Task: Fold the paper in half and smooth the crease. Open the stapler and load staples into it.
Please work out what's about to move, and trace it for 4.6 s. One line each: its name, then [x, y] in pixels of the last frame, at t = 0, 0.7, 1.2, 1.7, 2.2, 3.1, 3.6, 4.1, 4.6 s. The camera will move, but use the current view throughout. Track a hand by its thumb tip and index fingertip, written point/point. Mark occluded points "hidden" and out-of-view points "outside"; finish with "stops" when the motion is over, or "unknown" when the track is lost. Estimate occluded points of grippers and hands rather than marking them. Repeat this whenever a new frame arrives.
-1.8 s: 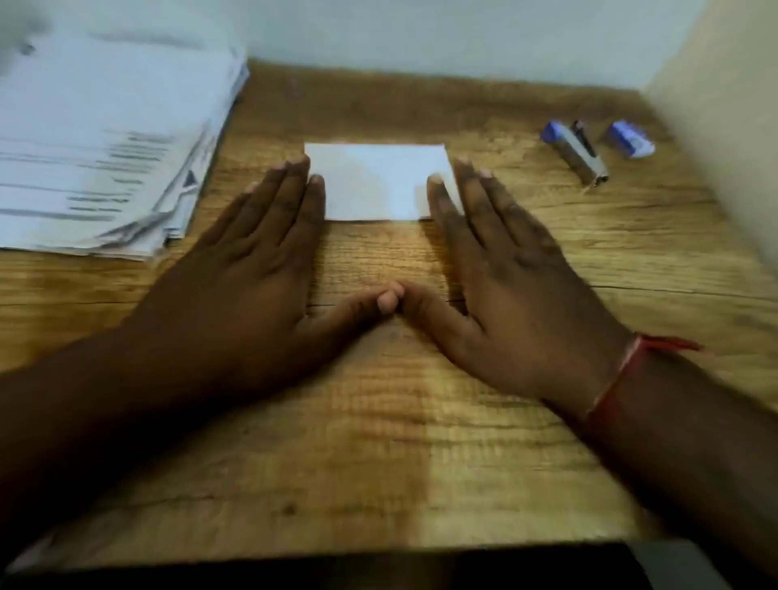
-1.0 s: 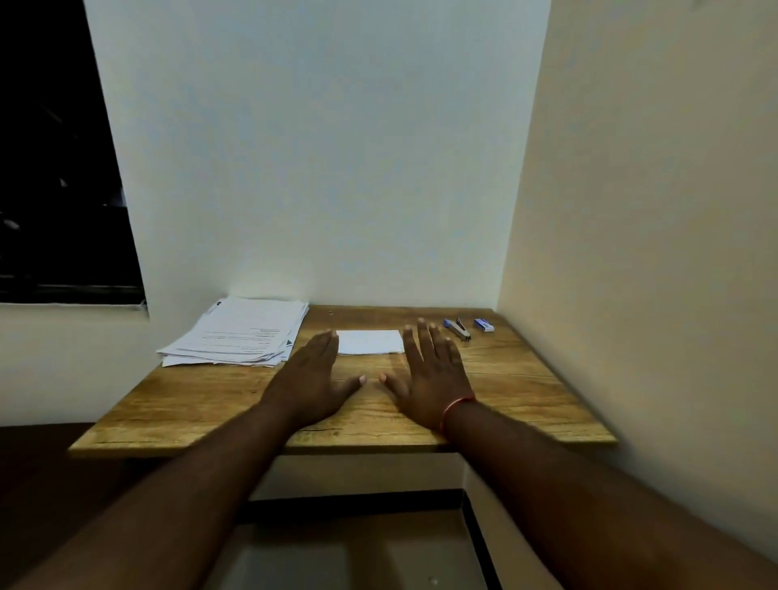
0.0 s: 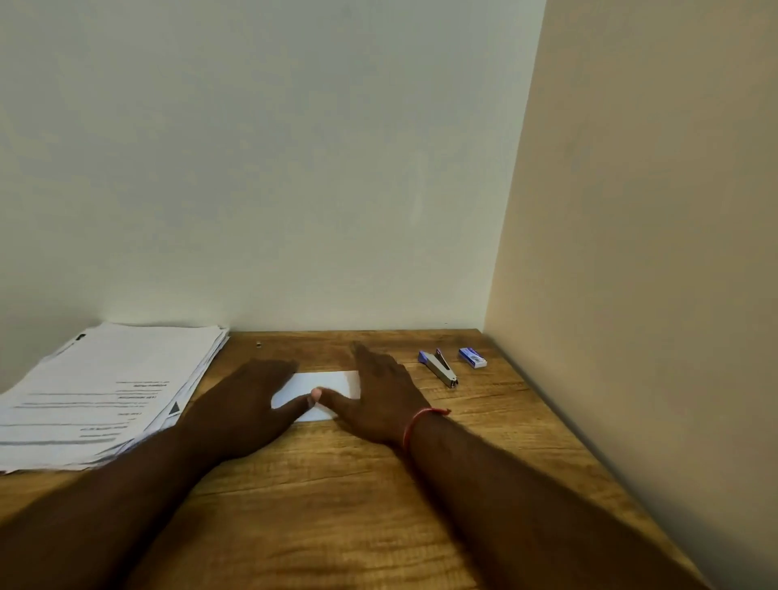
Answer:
folded white paper: [319, 392] [308, 410] [310, 375] [276, 379] [273, 407] stops
metal stapler with blue tips: [439, 367] [439, 367] [439, 367] [428, 355] [374, 347] [316, 382] [310, 402] [322, 405] [325, 405]
left hand: [315, 393]/[303, 365] [326, 420]/[304, 384] [294, 340]/[295, 347] [252, 348]/[261, 343] [295, 344]/[282, 323] [300, 349]/[302, 344] [304, 362]/[296, 346] [317, 376]/[316, 356] [328, 374]/[317, 361]
right hand: [314, 388]/[351, 341] [311, 426]/[340, 352] [348, 350]/[353, 355] [410, 361]/[443, 345] [372, 355]/[371, 346] [339, 357]/[344, 346] [327, 385]/[328, 372] [320, 375]/[320, 365] [327, 370]/[328, 373]

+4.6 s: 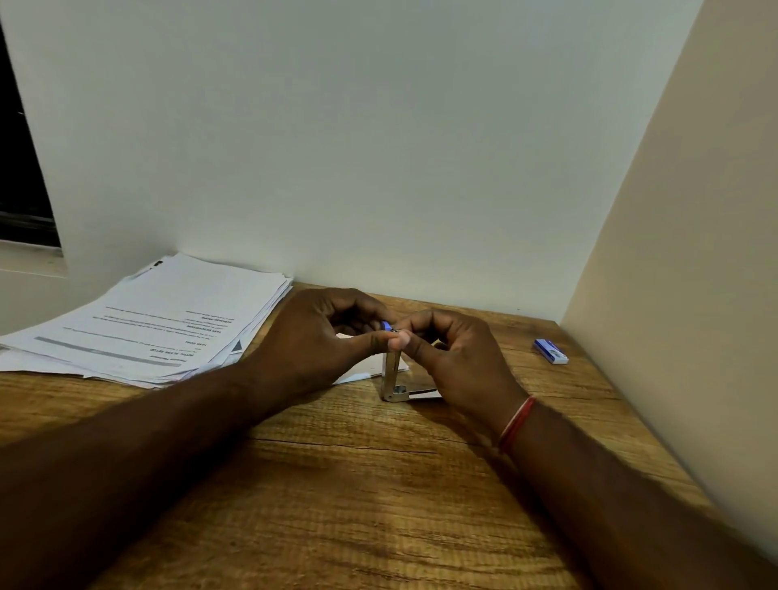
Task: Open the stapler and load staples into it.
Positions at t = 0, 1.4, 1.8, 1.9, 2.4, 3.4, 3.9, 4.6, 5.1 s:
metal stapler with blue tips: [394, 373] [406, 362] [406, 368] [402, 371] [386, 393] [381, 401] [377, 399] stops
left hand: [402, 340]/[391, 324] [396, 328]/[379, 319] [371, 350]/[355, 340] [360, 357]/[345, 348] [377, 414]/[351, 392] [403, 422]/[411, 386] [408, 421]/[389, 393] [394, 403]/[351, 387] [383, 375]/[359, 379]
right hand: [399, 336]/[399, 340] [414, 319]/[404, 335] [442, 326]/[433, 337] [449, 339]/[438, 346] [431, 355]/[423, 357] [417, 398]/[398, 348] [406, 396]/[392, 353] [405, 394]/[392, 359] [415, 348]/[412, 327]

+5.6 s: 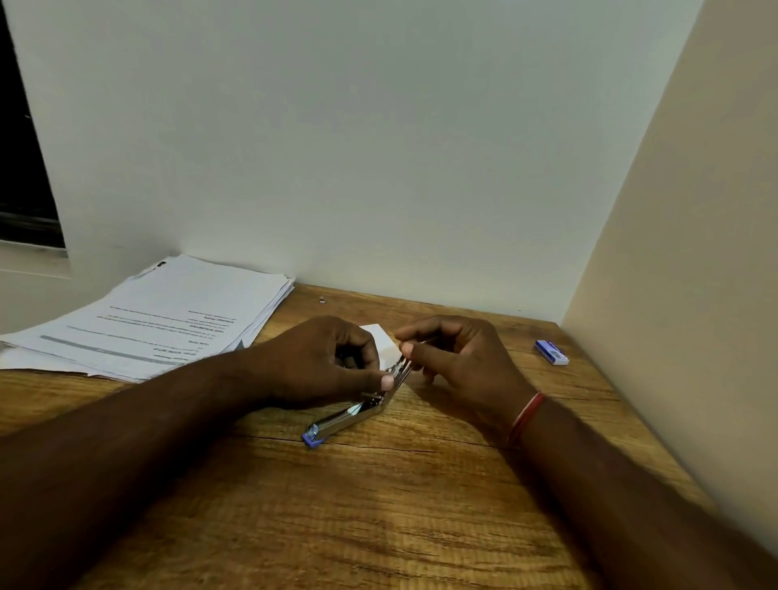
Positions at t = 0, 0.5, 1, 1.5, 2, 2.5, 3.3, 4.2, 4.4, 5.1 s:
metal stapler with blue tips: [376, 399] [372, 370] [378, 363] [381, 378] [383, 367] [399, 355] [371, 385] stops
small blue staple box: [552, 353] [552, 353] [552, 353] [552, 353] [552, 353] [552, 353] hidden [410, 332] [409, 336] [399, 334]
left hand: [389, 381]/[371, 385] [392, 334]/[382, 360] [372, 384]/[389, 360] [407, 404]/[394, 371] [381, 388]/[398, 359] [384, 358]/[393, 352] [373, 347]/[387, 345] [381, 325]/[379, 330] [380, 328]/[379, 333] [378, 328]/[372, 339]
right hand: [410, 347]/[403, 337] [425, 334]/[419, 318] [418, 362]/[409, 345] [412, 385]/[407, 371] [408, 383]/[413, 365] [415, 356]/[417, 352] [496, 329]/[522, 318] [401, 339]/[409, 316] [396, 345]/[402, 319] [399, 349]/[408, 308]

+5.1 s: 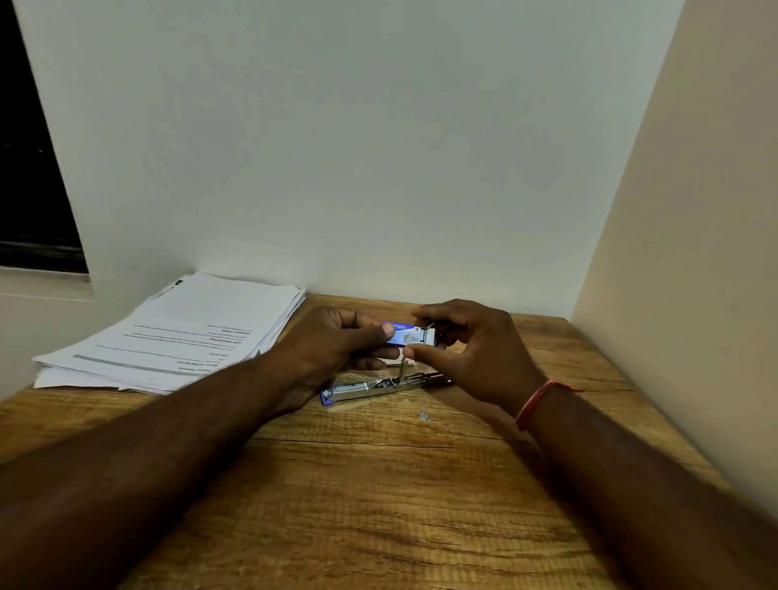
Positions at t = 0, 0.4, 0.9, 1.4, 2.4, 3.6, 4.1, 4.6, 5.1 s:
small blue staple box: [410, 335] [404, 333] [391, 329] [393, 335] [381, 326] [389, 322] [395, 324] stops
left hand: [389, 331]/[384, 343] [390, 336]/[378, 341] [380, 328]/[369, 332] [381, 329]/[371, 334] [367, 317]/[358, 324] [383, 324]/[386, 316] [390, 335]/[388, 314] [388, 336]/[389, 311] [385, 326]/[387, 309]
right hand: [411, 350]/[417, 310] [414, 353]/[418, 317] [420, 339]/[417, 332] [416, 344]/[414, 345] [422, 368]/[418, 347] [422, 333]/[416, 320] [425, 333]/[418, 317] [418, 339]/[416, 312] [429, 329]/[423, 311]

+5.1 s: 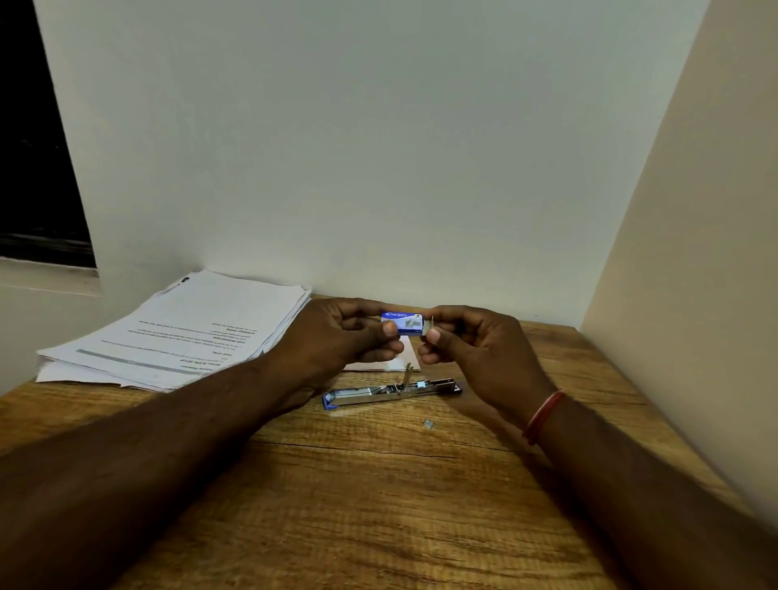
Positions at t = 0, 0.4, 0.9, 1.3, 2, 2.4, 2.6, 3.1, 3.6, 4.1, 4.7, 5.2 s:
small blue staple box: [404, 322] [396, 327] [387, 324] [385, 327] [396, 348] [394, 339] [396, 339] [398, 340] [403, 338] [406, 338] [406, 340] [410, 342]
left hand: [391, 330]/[394, 313] [398, 346]/[399, 314] [392, 340]/[389, 312] [392, 342]/[388, 315] [402, 363]/[402, 332] [399, 353]/[397, 328] [399, 355]/[399, 328] [404, 360]/[402, 324] [402, 354]/[402, 321] [404, 355]/[405, 321] stops
right hand: [436, 334]/[431, 315] [435, 336]/[427, 318] [431, 347]/[436, 326] [428, 425]/[421, 415] [433, 346]/[422, 331] [446, 329]/[432, 331] [439, 340]/[428, 331] [433, 341]/[431, 337] [439, 336]/[435, 330] [437, 337]/[438, 331] [433, 340]/[435, 335] [437, 339]/[433, 336]

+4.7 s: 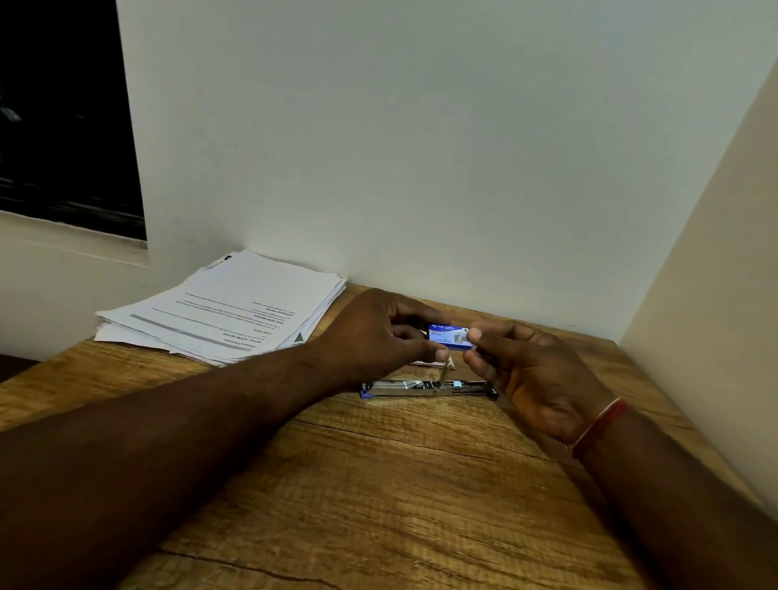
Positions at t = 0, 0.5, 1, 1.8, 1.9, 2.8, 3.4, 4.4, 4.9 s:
metal stapler with blue tips: [429, 388] [429, 388] [429, 388] [429, 388] [429, 388] [452, 391] stops
small blue staple box: [450, 336] [454, 338] [455, 329] [602, 364] [600, 372] [613, 380] stops
left hand: [444, 353]/[446, 317] [444, 357]/[450, 318] [446, 348]/[454, 312] [454, 358]/[453, 328] [453, 359]/[453, 329] [442, 389]/[447, 365] stops
right hand: [475, 338]/[476, 333] [479, 338]/[475, 335] [481, 326]/[463, 332] [618, 354]/[622, 365] [624, 367]/[632, 377] [467, 376]/[457, 370] [465, 383]/[464, 382] [464, 401]/[461, 382] [459, 390]/[461, 387]

